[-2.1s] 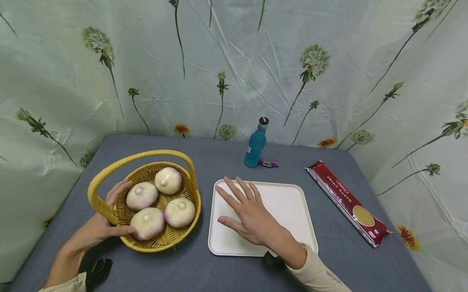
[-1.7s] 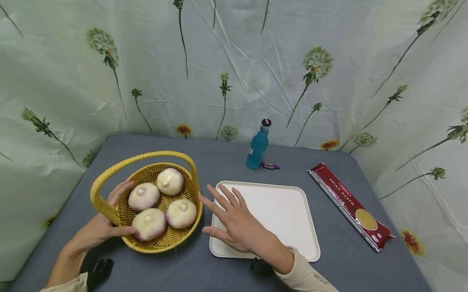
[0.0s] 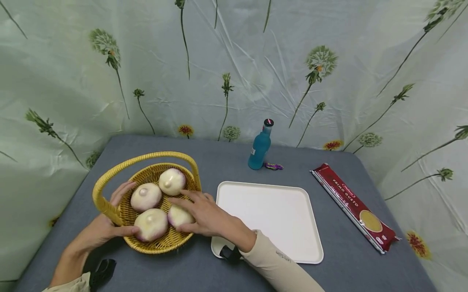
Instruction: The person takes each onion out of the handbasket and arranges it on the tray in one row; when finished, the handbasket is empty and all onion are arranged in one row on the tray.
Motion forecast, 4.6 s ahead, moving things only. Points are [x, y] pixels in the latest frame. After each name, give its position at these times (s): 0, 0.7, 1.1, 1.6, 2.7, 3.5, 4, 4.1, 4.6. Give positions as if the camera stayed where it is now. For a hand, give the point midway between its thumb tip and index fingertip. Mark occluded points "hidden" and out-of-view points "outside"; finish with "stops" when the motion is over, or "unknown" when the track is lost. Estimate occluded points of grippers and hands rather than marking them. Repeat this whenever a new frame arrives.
peeled white-purple onion: [182, 215] [182, 215] [182, 215] [183, 214] [209, 199] [223, 194] [228, 195] [228, 195] [230, 199]
right hand: [168, 215] [170, 217] [170, 216] [171, 216] [200, 202] [214, 197] [217, 197] [218, 198] [220, 202]

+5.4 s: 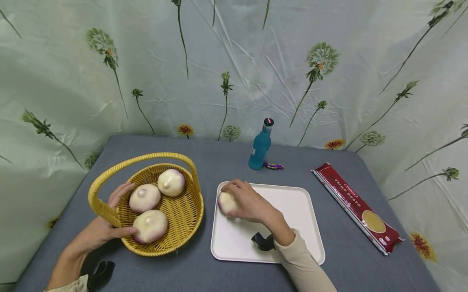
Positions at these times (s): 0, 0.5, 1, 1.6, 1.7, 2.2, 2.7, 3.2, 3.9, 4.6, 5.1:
right hand: [222, 204] [220, 205] [218, 206] [218, 205] [218, 205] [212, 204] [199, 209] [176, 220] [150, 223] [141, 232] [144, 232]

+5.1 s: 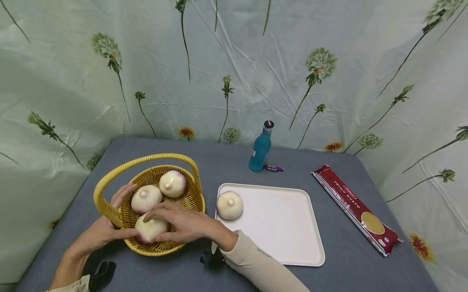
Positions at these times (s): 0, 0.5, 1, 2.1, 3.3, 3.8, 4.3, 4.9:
peeled white-purple onion: [152, 228] [153, 229] [155, 232] [170, 215] [203, 202] [224, 197] [237, 194] [248, 191]
right hand: [146, 232] [150, 233] [147, 233] [161, 218] [194, 205] [215, 202] [227, 198] [240, 194]

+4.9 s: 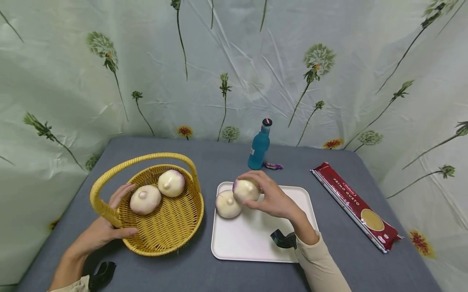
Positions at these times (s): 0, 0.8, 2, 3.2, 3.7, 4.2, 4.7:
peeled white-purple onion: [247, 190] [255, 193] [256, 200] stops
right hand: [239, 193] [247, 195] [248, 202] [248, 202] [248, 201] [246, 197] [239, 194]

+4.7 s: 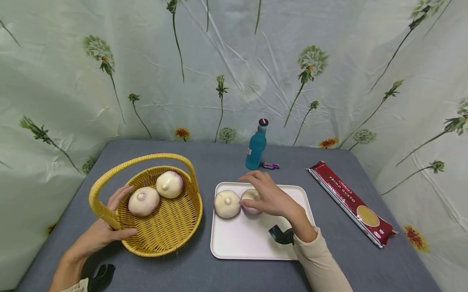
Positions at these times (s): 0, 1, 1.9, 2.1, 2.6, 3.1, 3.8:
right hand: [237, 193] [191, 214] [152, 218] [151, 211] [151, 194] [155, 192] [157, 194]

